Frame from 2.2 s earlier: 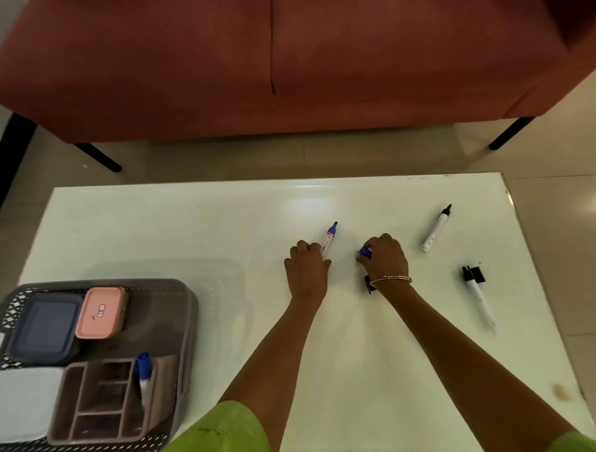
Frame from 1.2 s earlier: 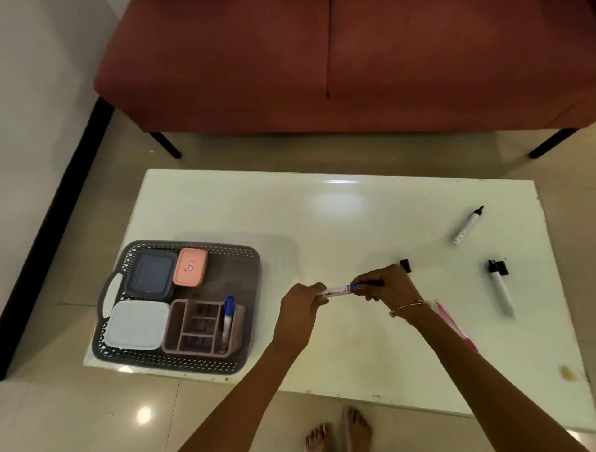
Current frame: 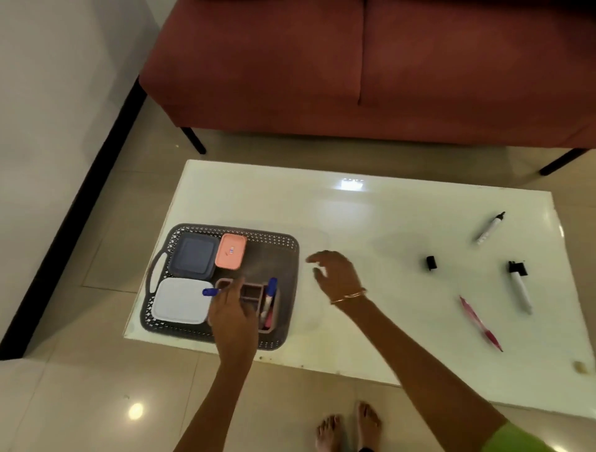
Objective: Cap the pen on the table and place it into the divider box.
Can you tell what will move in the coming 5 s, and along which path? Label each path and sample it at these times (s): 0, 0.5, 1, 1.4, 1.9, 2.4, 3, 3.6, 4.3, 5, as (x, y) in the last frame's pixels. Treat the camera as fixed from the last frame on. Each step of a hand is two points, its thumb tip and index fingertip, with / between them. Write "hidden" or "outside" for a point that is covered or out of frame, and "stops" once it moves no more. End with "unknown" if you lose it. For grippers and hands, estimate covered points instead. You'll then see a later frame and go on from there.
white marker with black tip: (521, 286) (521, 286) (503, 283) (446, 287) (388, 280) (351, 283) (224, 288) (217, 307) stops
black marker cap: (431, 263) (431, 263) (422, 267) (415, 271) (376, 268) (346, 263) (219, 281) (211, 314) stops
white marker with black tip: (491, 227) (491, 227) (491, 227) (491, 227) (491, 227) (491, 227) (491, 227) (491, 227) (503, 221) (490, 268)
black marker cap: (521, 268) (521, 268) (521, 268) (521, 268) (521, 268) (521, 268) (521, 268) (521, 268) (521, 268) (463, 273)
left hand: (244, 302)/(241, 281) (417, 271)/(424, 256) (437, 261)/(432, 258) (421, 263)/(415, 265) (376, 260)/(370, 254) (350, 253)/(344, 245) (184, 262)/(184, 245) (282, 257)/(292, 241) (409, 258)/(417, 250) (477, 269)/(468, 270)
right hand: (321, 271)/(310, 261) (516, 305)/(526, 300) (508, 296)/(511, 295) (457, 296)/(455, 296) (398, 289)/(396, 284) (353, 288)/(346, 289) (224, 288)/(222, 282) (373, 279)/(358, 268) (498, 226)/(502, 233) (469, 275)/(476, 277)

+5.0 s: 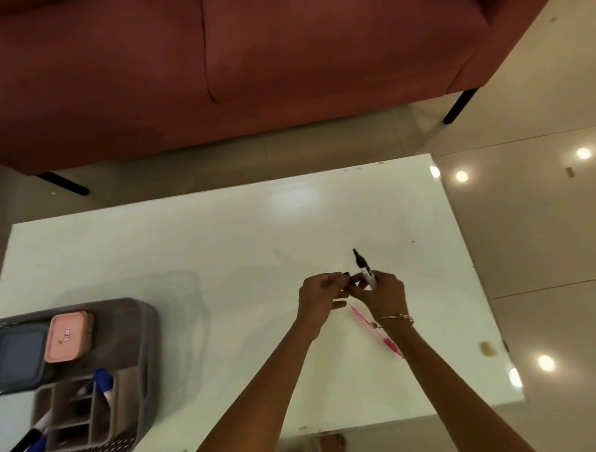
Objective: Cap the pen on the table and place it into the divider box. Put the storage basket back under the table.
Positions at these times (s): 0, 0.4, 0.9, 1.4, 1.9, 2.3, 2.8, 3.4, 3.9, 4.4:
white marker with blue tip: (43, 438) (43, 438) (43, 438) (43, 438) (43, 438) (43, 438) (43, 438) (43, 438) (43, 438) outside
blue marker cap: (36, 446) (36, 446) (36, 446) (36, 446) (36, 446) (36, 446) (36, 446) (36, 446) (36, 446) outside
white marker with black tip: (37, 430) (37, 430) (37, 430) (37, 430) (37, 430) (37, 430) (37, 430) (37, 430) (37, 430) outside
black marker cap: (26, 441) (26, 441) (26, 441) (26, 441) (26, 441) (26, 441) (26, 441) (26, 441) (26, 441) outside
white marker with black tip: (366, 270) (296, 317) (219, 363) (87, 390) (70, 384) (70, 384) (70, 384) (70, 384) (70, 384) (72, 414)
black marker cap: (348, 279) (263, 308) (210, 359) (100, 377) (48, 383) (48, 383) (48, 383) (48, 383) (48, 383) (52, 411)
pink pen: (376, 331) (376, 331) (376, 331) (376, 331) (376, 331) (369, 324) (296, 322) (81, 412) (100, 390) (104, 420)
gray storage basket: (63, 382) (63, 382) (63, 382) (63, 382) (63, 382) (63, 382) (63, 382) (63, 382) (70, 380) (76, 405)
left hand: (347, 280)/(344, 279) (270, 319)/(268, 303) (187, 368)/(200, 359) outside/(2, 376) (2, 418)/(16, 392) (143, 372)/(158, 350) (152, 368)/(167, 344) outside outside outside
right hand: (344, 286)/(352, 286) (293, 314)/(293, 303) (200, 367)/(221, 362) (60, 412)/(76, 390) (79, 394)/(79, 372) (351, 337)/(369, 324) (292, 348)/(296, 343) (36, 440)/(35, 432) (128, 376)/(159, 364) (136, 417)/(135, 423)

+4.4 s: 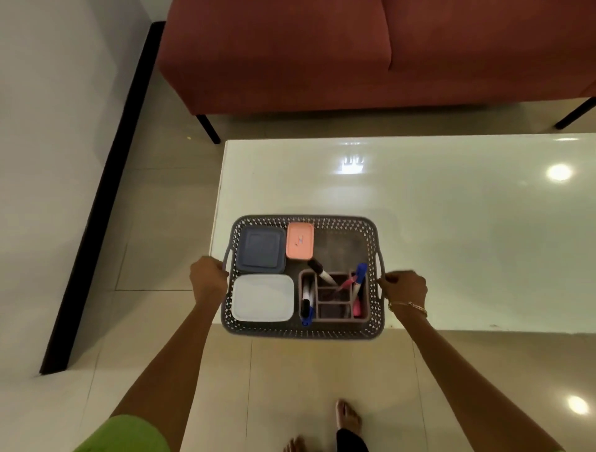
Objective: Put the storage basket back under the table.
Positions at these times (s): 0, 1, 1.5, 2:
white marker with blue tip: (311, 306) (309, 413) hidden hidden
blue marker cap: (308, 318) (309, 425) (305, 365) (301, 321)
white marker with black tip: (305, 297) (307, 406) hidden hidden
black marker cap: (304, 308) (307, 417) hidden hidden
white marker with black tip: (323, 273) (322, 379) hidden hidden
black marker cap: (315, 266) (315, 373) hidden hidden
pink pen: (346, 283) (342, 387) hidden hidden
gray storage basket: (304, 276) (305, 379) (303, 348) (301, 322)
left hand: (223, 277)/(226, 275) (239, 383)/(241, 379) unknown
right hand: (381, 281)/(379, 286) (368, 383)/(368, 384) unknown

